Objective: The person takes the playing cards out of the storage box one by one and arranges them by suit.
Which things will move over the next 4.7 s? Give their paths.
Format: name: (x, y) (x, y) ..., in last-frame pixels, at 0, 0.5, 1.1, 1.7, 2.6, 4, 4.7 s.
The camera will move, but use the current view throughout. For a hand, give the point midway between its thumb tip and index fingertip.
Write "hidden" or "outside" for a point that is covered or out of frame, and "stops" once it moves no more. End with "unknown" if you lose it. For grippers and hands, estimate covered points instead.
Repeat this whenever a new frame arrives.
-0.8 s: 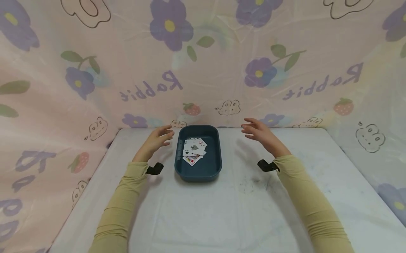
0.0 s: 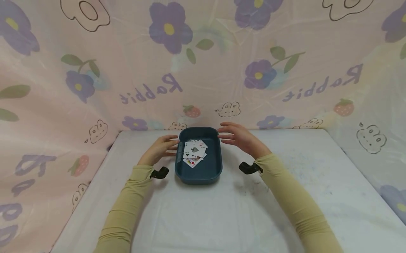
diamonds playing card: (201, 146) (201, 146) (201, 146) (199, 146) (196, 149) (210, 127) (233, 130)
right hand: (224, 126) (213, 130) (206, 134) (206, 137) (203, 141) (221, 130) (242, 137)

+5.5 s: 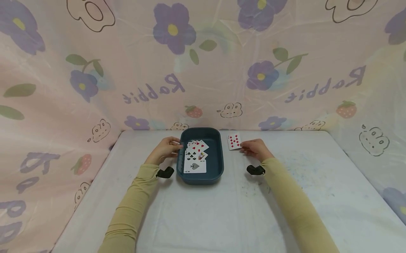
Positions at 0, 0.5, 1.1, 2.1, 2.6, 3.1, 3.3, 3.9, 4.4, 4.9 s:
clubs playing card: (192, 155) (192, 155) (192, 155) (192, 155) (192, 155) (192, 155) (192, 155) (192, 155) (183, 167) (182, 163)
right hand: (243, 145) (240, 146) (239, 146) (209, 133) (197, 144) (196, 146) (195, 149) (194, 153) (194, 159) (199, 152)

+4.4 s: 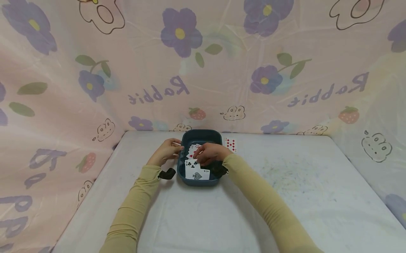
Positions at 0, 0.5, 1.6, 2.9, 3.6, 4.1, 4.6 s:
clubs playing card: (192, 164) (193, 159) (224, 132) (249, 145) (247, 145) stops
right hand: (197, 160) (202, 154) (226, 139) (256, 147) stops

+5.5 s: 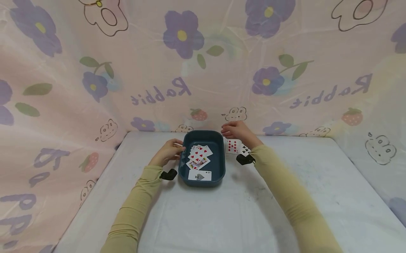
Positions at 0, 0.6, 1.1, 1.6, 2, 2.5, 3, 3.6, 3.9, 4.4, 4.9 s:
six of hearts card: (202, 154) (202, 154) (202, 154) (199, 155) (198, 155) (197, 160) (196, 160) (198, 149) (201, 148) (211, 145) (236, 137)
right hand: (225, 127) (207, 136) (209, 138) (208, 141) (208, 142) (202, 148) (202, 150) (207, 146) (209, 144) (219, 141) (247, 140)

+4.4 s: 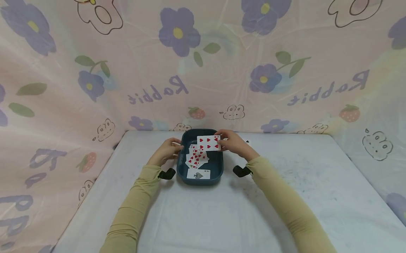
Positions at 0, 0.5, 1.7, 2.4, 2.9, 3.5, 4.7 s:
six of hearts card: (209, 143) (234, 135) (261, 146) stops
right hand: (217, 139) (245, 138) (271, 151) (272, 152) (273, 153) (273, 154) (207, 139)

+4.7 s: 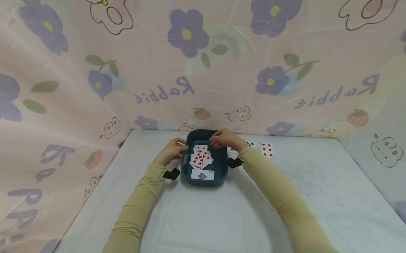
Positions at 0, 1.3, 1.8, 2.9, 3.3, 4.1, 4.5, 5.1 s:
ten of hearts card: (200, 160) (199, 161) (198, 166) (206, 152) (213, 148) (239, 138) (256, 145) (272, 160)
right hand: (212, 140) (205, 152) (205, 157) (215, 146) (221, 143) (249, 143) (267, 150) (281, 169)

